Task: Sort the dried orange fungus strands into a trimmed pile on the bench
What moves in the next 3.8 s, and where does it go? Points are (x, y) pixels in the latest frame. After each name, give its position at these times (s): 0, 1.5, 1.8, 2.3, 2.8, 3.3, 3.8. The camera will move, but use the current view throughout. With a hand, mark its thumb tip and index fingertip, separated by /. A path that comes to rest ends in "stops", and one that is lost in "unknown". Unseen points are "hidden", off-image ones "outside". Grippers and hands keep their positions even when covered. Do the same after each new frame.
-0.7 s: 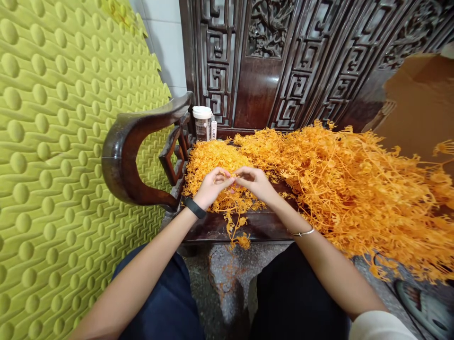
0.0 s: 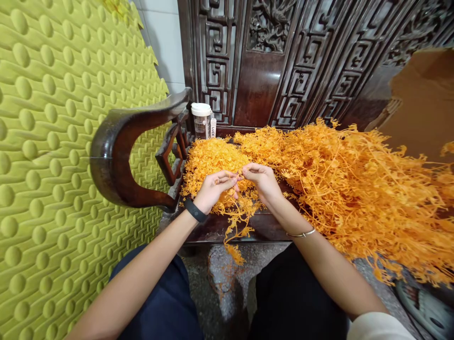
branched orange sprig: (237, 225) (235, 230) (217, 238) (214, 237) (215, 232) (221, 258) (239, 241)
left hand: (241, 181)/(238, 181) (242, 180)/(240, 181) (245, 184)/(245, 186) (245, 185)/(249, 181) (245, 187)/(254, 190) (262, 226)/(272, 200) (243, 192)/(250, 173)
right hand: (240, 172)/(243, 174) (241, 175)/(246, 177) (244, 169)/(246, 174) (245, 168)/(245, 172) (243, 170)/(246, 173) (270, 151)/(267, 151) (265, 165)/(262, 154)

